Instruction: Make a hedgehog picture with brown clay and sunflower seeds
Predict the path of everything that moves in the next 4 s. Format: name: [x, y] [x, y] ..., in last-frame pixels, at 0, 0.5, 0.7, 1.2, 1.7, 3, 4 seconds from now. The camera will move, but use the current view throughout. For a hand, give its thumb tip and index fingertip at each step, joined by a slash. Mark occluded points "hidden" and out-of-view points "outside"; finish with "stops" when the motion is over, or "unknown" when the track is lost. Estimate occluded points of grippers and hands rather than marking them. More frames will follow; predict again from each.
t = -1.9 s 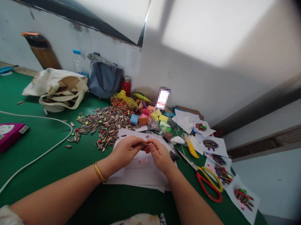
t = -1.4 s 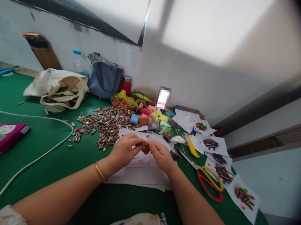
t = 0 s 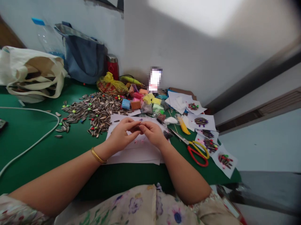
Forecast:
right hand: [139, 125]/[137, 130] [139, 126]/[139, 129] [139, 126]/[138, 128] [141, 128]/[138, 129] [139, 128]/[136, 128] [138, 130]/[137, 123] [137, 130]/[133, 125]

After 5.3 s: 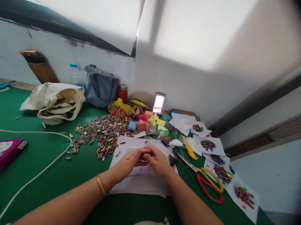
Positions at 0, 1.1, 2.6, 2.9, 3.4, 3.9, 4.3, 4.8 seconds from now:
brown clay piece: [143, 157] [146, 156] [147, 154] [147, 150] [146, 154] [144, 157] [144, 155] [146, 151]
left hand: [141, 149]/[151, 152] [142, 147]/[153, 149] [141, 146]/[153, 149] [141, 148]/[151, 144] [147, 156]/[151, 145] [149, 154]/[150, 152] [144, 149]/[148, 149] [141, 147]/[149, 145]
right hand: [143, 155]/[141, 151] [143, 160]/[143, 149] [146, 157]/[144, 151] [149, 154]/[146, 142] [142, 157]/[145, 156] [144, 154]/[143, 146] [147, 155]/[142, 147] [144, 157]/[148, 141]

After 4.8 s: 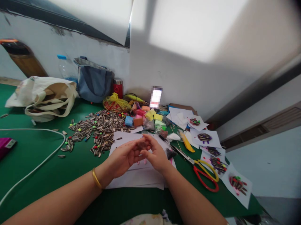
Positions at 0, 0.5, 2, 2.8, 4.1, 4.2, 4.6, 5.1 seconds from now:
brown clay piece: [142, 146] [141, 143] [141, 148] [143, 146] [140, 153] [140, 153] [142, 147] [142, 144]
left hand: [137, 141]/[146, 140] [134, 138]/[145, 137] [139, 142]/[146, 144] [140, 146]/[142, 134] [142, 147]/[148, 146] [142, 147]/[148, 146] [139, 144]/[148, 141] [135, 141]/[145, 137]
right hand: [141, 152]/[144, 135] [142, 150]/[144, 135] [140, 154]/[141, 139] [145, 146]/[144, 143] [140, 149]/[139, 143] [140, 149]/[139, 143] [141, 150]/[141, 139] [142, 147]/[146, 134]

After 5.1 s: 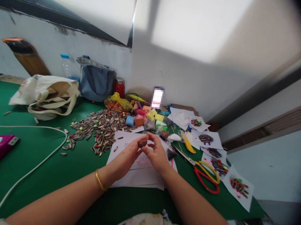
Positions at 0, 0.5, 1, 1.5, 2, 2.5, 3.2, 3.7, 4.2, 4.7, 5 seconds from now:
brown clay piece: [142, 144] [142, 145] [142, 147] [142, 148] [143, 145] [141, 145] [142, 148] [141, 151] [144, 149] [143, 147] [141, 149]
left hand: [136, 141]/[147, 137] [143, 149]/[145, 134] [142, 145]/[147, 139] [141, 145]/[148, 143] [139, 142]/[147, 139] [142, 148]/[142, 132] [143, 145]/[147, 148] [143, 145]/[147, 147] [143, 145]/[149, 146] [142, 145]/[147, 147] [141, 144]/[147, 146]
right hand: [143, 147]/[148, 134] [142, 149]/[142, 143] [150, 144]/[146, 141] [145, 147]/[142, 139] [141, 149]/[145, 135] [143, 148]/[142, 145] [142, 148]/[140, 144] [140, 148]/[139, 146] [139, 151]/[139, 145] [139, 152]/[139, 146] [143, 150]/[140, 146]

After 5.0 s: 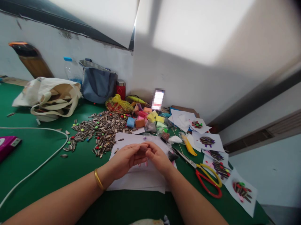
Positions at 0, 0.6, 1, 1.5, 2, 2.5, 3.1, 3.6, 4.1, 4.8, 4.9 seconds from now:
left hand: [142, 146]/[148, 148] [141, 143]/[151, 148] [142, 145]/[151, 149] [139, 142]/[150, 148] [139, 144]/[147, 141] [149, 166]/[150, 142] [143, 148]/[143, 148] [143, 151]/[146, 144] [144, 150]/[146, 144] [142, 149]/[143, 150] [141, 147]/[142, 146]
right hand: [144, 153]/[141, 148] [141, 152]/[140, 149] [142, 151]/[141, 149] [140, 153]/[140, 147] [148, 146]/[146, 141] [146, 146]/[145, 150] [142, 152]/[143, 150] [141, 152]/[141, 153] [143, 151]/[140, 148] [140, 154]/[140, 152] [140, 154]/[139, 151]

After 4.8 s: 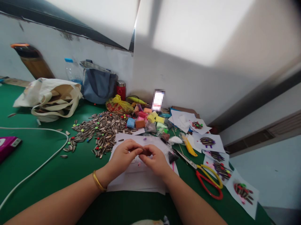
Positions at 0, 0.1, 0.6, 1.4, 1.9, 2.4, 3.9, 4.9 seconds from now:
left hand: [142, 149]/[143, 151] [141, 148]/[142, 147] [142, 149]/[144, 145] [142, 149]/[143, 149] [143, 150]/[144, 143] [144, 151]/[146, 148] [143, 151]/[145, 146] [143, 151]/[144, 152]
right hand: [140, 155]/[140, 153] [140, 154]/[139, 152] [141, 153]/[138, 152] [139, 156]/[139, 155] [141, 154]/[139, 155] [140, 155]/[142, 159] [141, 154]/[140, 156] [141, 155]/[142, 155]

